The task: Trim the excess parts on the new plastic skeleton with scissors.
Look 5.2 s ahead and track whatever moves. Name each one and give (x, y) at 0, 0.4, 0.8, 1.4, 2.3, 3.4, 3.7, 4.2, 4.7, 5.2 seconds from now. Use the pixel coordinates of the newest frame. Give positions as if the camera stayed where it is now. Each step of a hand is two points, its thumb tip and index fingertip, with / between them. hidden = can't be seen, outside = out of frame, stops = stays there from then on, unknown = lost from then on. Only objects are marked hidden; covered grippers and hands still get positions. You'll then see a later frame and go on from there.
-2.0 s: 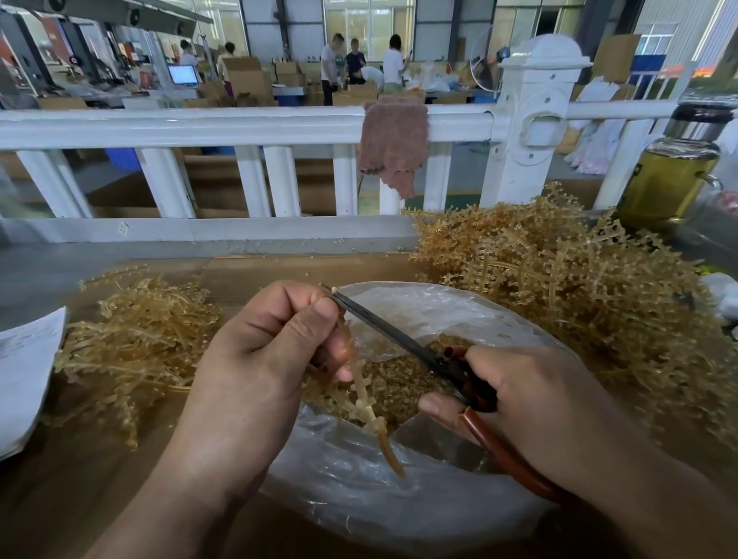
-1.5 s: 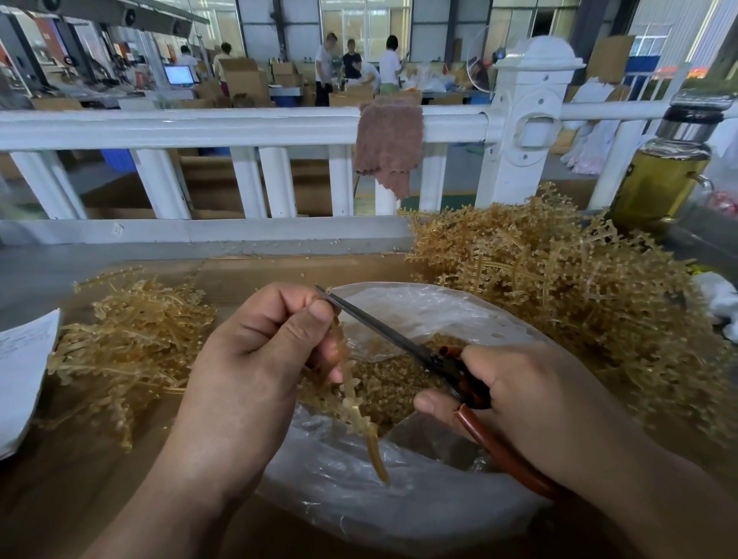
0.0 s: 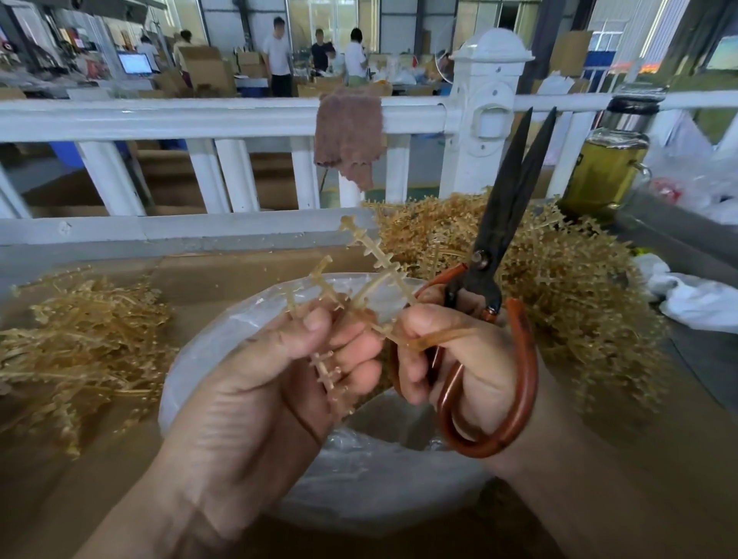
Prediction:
red-handled scissors: (480, 277) (447, 289) (405, 338) (402, 349) (402, 354) (394, 355) (392, 356) (385, 361) (388, 357) (392, 355)
amber plastic skeleton: (360, 309) (339, 292) (249, 271) (248, 259) (246, 261) (236, 258) (247, 266) (252, 271) (255, 272) (265, 276)
left hand: (335, 337)/(343, 310) (348, 336)/(344, 329) (266, 301)/(258, 299) (258, 288)/(242, 287) (261, 281)/(241, 287) (243, 288)/(238, 289) (248, 288)/(247, 290) (250, 284)/(244, 295) (252, 297)/(249, 300) (258, 293)/(257, 293)
right hand: (401, 313)/(412, 321) (389, 319)/(397, 340) (371, 388)/(407, 368) (370, 386)/(420, 380) (369, 391)/(422, 391) (363, 383)/(424, 392) (355, 390)/(418, 386) (353, 394)/(414, 394) (353, 385)/(417, 391) (359, 385)/(422, 391)

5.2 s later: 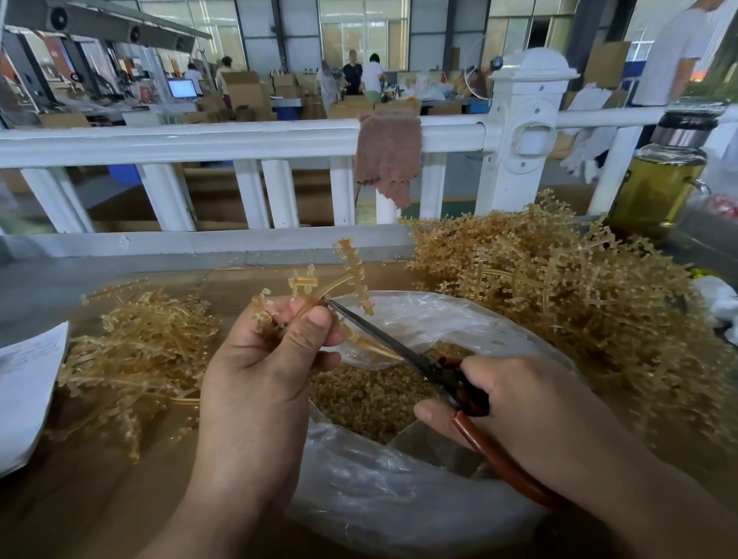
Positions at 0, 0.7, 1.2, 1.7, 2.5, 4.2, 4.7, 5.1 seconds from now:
red-handled scissors: (445, 377) (447, 383) (449, 373) (448, 367) (444, 379) (440, 386) (510, 312) (519, 304)
amber plastic skeleton: (326, 295) (326, 313) (326, 304) (336, 308) (340, 319) (336, 313) (384, 365) (438, 399)
left hand: (319, 311)/(319, 312) (314, 299)/(313, 313) (313, 301)/(305, 312) (318, 312)/(312, 316) (319, 311)/(315, 319) (321, 309)/(317, 314) (372, 357)/(381, 334) (425, 377)/(415, 364)
right hand: (414, 405)/(475, 415) (432, 415)/(484, 417) (424, 408)/(471, 413) (435, 395)/(500, 411) (430, 422)/(476, 417) (420, 405)/(467, 418) (470, 318)/(442, 347) (443, 361)/(450, 339)

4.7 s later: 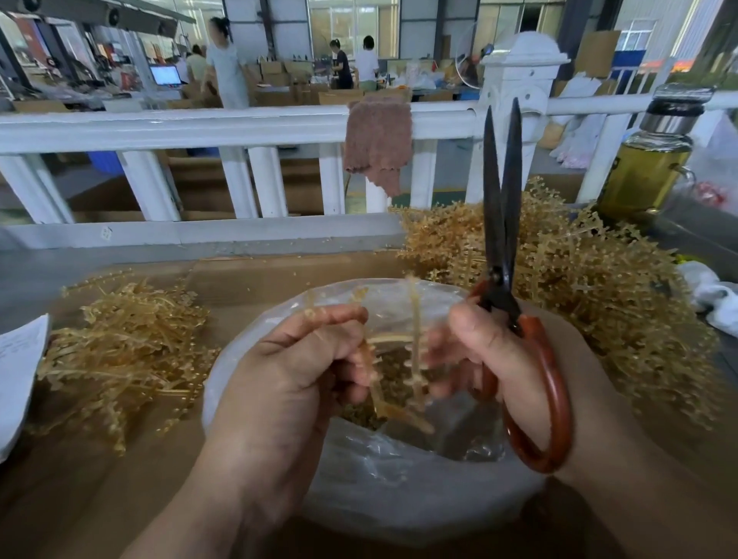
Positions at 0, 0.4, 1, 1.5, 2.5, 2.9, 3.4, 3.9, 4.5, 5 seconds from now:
red-handled scissors: (500, 295) (510, 288) (505, 294) (451, 314) (427, 362) (427, 360) (428, 365) (429, 367) (425, 368) (449, 334)
amber plastic skeleton: (375, 352) (429, 384) (422, 380) (359, 341) (368, 357) (367, 355) (369, 358) (367, 359) (366, 355) (359, 342)
left hand: (362, 343)/(372, 321) (416, 362)/(406, 351) (395, 337)/(408, 340) (325, 302)/(326, 310) (321, 311)/(333, 313) (323, 300)/(339, 311) (329, 305)/(340, 315) (332, 307)/(341, 315) (323, 303)/(334, 312) (322, 297)/(334, 307)
right hand: (460, 301)/(433, 333) (434, 347)/(441, 325) (446, 344)/(449, 334) (405, 372)/(408, 320) (386, 399)/(455, 398) (394, 402)/(459, 399) (410, 408)/(450, 401) (395, 408)/(449, 408) (392, 404)/(447, 416) (406, 365)/(411, 395)

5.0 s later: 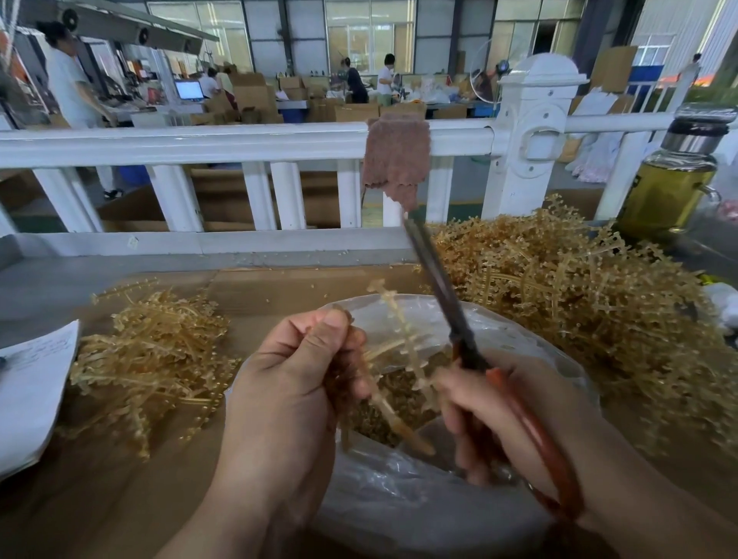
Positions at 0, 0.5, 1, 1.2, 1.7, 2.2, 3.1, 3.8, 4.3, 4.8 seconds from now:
red-handled scissors: (469, 355) (510, 323) (530, 310) (508, 332) (478, 365) (450, 396) (450, 394) stops
amber plastic skeleton: (381, 360) (429, 346) (407, 321) (330, 296) (304, 271) (301, 270) (328, 279) (333, 275) stops
left hand: (345, 315)/(356, 325) (378, 347)/(401, 340) (368, 320)/(374, 348) (323, 314)/(338, 330) (277, 289)/(291, 299) (272, 290)/(284, 302) (306, 303)/(318, 316) (307, 304)/(324, 320) (301, 301)/(317, 317) (302, 299)/(315, 317)
right hand: (428, 385)/(429, 413) (429, 385)/(444, 362) (482, 327)/(466, 368) (466, 352)/(470, 377) unknown

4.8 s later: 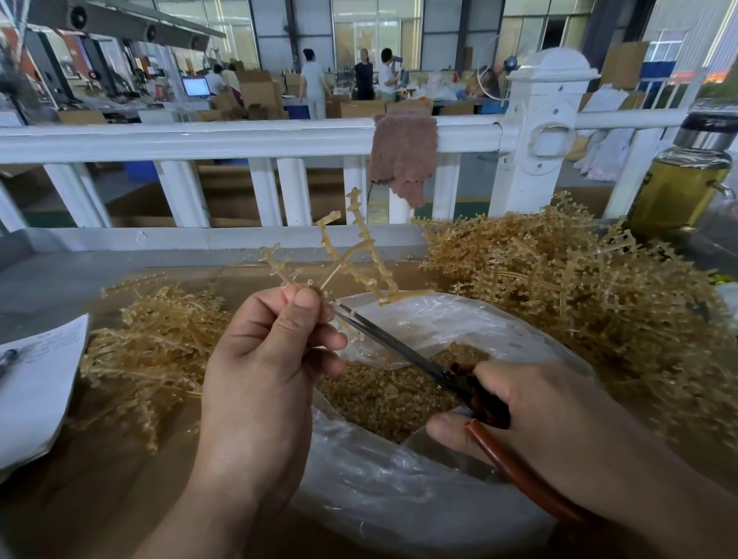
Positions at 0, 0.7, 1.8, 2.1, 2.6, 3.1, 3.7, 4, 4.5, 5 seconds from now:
red-handled scissors: (461, 387) (465, 382) (461, 383) (463, 384) (461, 380) (458, 379) (461, 376) (461, 371) (481, 340) (452, 381)
amber plastic skeleton: (340, 266) (354, 269) (353, 268) (356, 270) (358, 268) (358, 268) (352, 291) (372, 340) (392, 317) (350, 284)
left hand: (310, 293)/(322, 311) (319, 297)/(330, 312) (316, 301)/(328, 314) (322, 301)/(331, 315) (327, 294)/(331, 314) (321, 302)/(330, 318) (316, 305)/(328, 308) (326, 307)/(336, 311) (353, 321)/(354, 319) (317, 303)/(309, 310)
right hand: (426, 433)/(463, 403) (426, 429)/(471, 410) (434, 442)/(497, 424) (439, 440)/(500, 423) (428, 431)/(497, 420) (441, 439)/(499, 420) (437, 429)/(481, 409) (437, 411)/(494, 419) (459, 382)/(490, 390) (420, 422)/(479, 416)

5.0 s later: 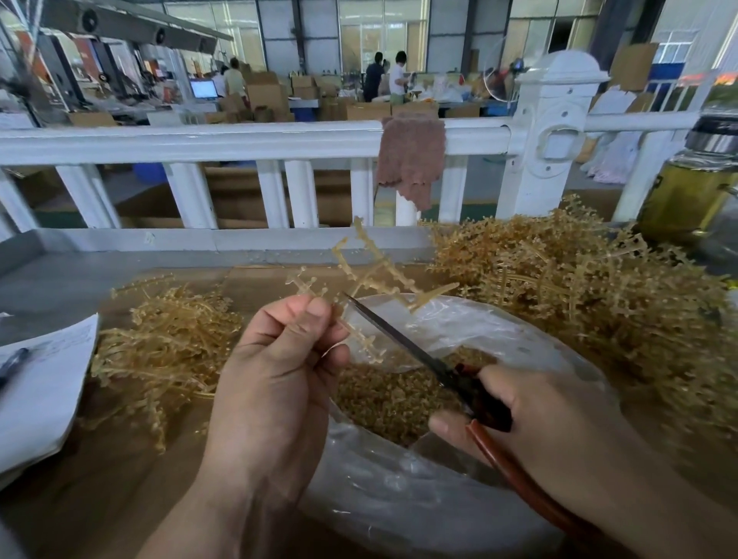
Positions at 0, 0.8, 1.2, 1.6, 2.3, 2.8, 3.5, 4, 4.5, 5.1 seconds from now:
amber plastic skeleton: (360, 286) (360, 314) (370, 311) (368, 311) (366, 311) (379, 315) (385, 314) (380, 324) (371, 340) (382, 342)
left hand: (326, 305)/(319, 311) (334, 307)/(327, 310) (342, 313)/(335, 308) (340, 315)/(337, 313) (336, 309)/(333, 318) (346, 314)/(344, 319) (348, 318)/(346, 318) (336, 312)/(341, 319) (328, 303)/(333, 313) (329, 308)/(333, 313)
right hand: (430, 426)/(488, 420) (440, 431)/(501, 432) (441, 434)/(504, 432) (442, 435)/(504, 436) (440, 431)/(504, 430) (434, 428)/(500, 432) (439, 424)/(497, 435) (441, 429)/(501, 442) (425, 441)/(459, 413) (425, 435)/(487, 437)

